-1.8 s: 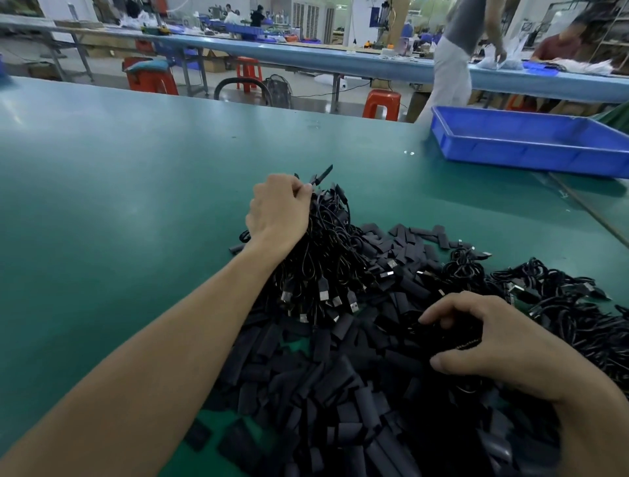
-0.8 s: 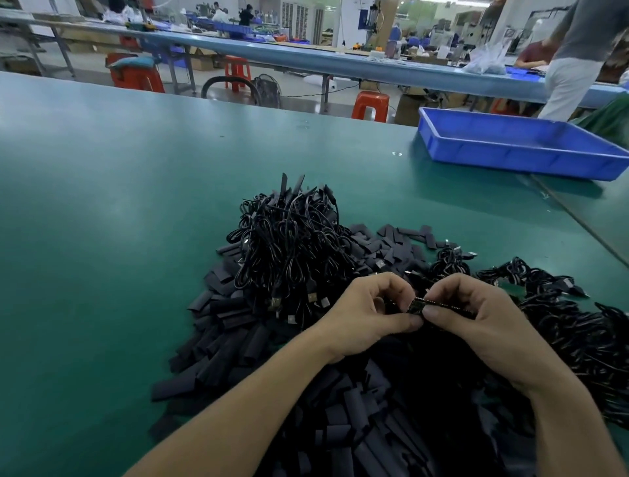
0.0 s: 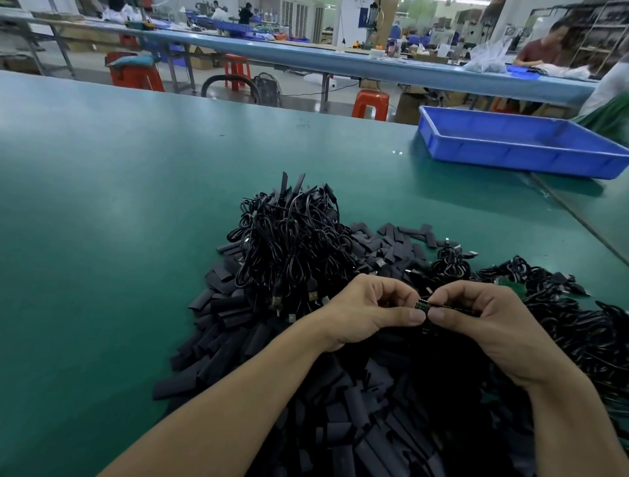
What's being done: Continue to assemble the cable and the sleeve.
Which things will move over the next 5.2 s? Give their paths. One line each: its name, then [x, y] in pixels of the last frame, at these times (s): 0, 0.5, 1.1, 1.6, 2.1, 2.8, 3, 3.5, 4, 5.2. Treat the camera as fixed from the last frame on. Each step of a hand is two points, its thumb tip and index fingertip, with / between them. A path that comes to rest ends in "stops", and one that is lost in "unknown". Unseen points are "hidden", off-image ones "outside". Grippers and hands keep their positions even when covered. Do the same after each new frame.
black cable with small green circuit board: [424, 307] [420, 285] [276, 154] [380, 280] [365, 281] [360, 274] [363, 277] [371, 290] [377, 296] [374, 304]
flat black sleeve: hidden hidden hidden hidden hidden hidden [408, 310] [409, 292] [414, 297] [406, 306]
left hand: [423, 319]/[415, 313] [412, 270]/[411, 267] [277, 156]/[286, 159] [374, 278]/[383, 276] [359, 289]/[368, 274] [353, 282]/[357, 260] [355, 290]/[361, 268] [362, 297]/[367, 285] [366, 301]/[373, 290] [372, 309]/[378, 296]
right hand: [430, 318]/[428, 308] [445, 292]/[447, 283] [467, 269]/[477, 262] [420, 300]/[404, 288] [388, 335]/[382, 323] [378, 341]/[388, 340] [384, 314]/[389, 312] [392, 300]/[395, 278] [396, 298]/[397, 290] [392, 316]/[386, 297]

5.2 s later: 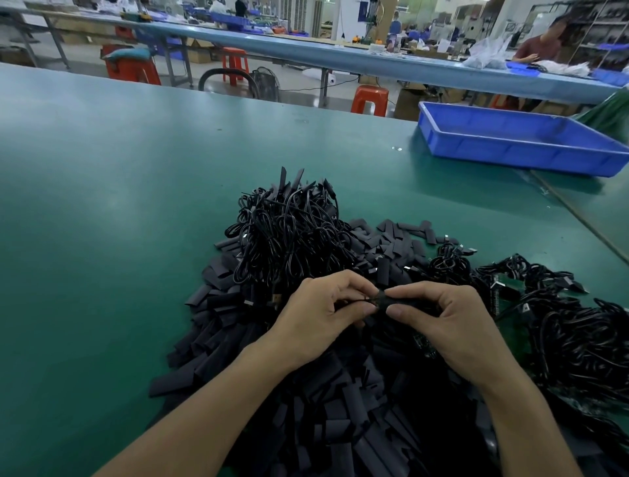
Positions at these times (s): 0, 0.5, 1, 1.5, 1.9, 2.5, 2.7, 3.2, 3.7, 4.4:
left hand: [371, 305]/[377, 292] [371, 294]/[372, 299] [368, 299]/[372, 309] [369, 300]/[369, 313] [372, 299]/[371, 312] [371, 304]/[369, 317] [370, 298]/[369, 312] [372, 300]/[371, 312] [372, 297]/[370, 310] [375, 292]/[372, 306]
right hand: [391, 312]/[385, 294] [391, 300]/[388, 288] [390, 303]/[386, 289] [387, 308]/[383, 290] [381, 307]/[377, 294] [381, 312]/[376, 293] [376, 317]/[380, 295] [380, 310]/[381, 294] [378, 316]/[379, 293] [378, 309]/[380, 284]

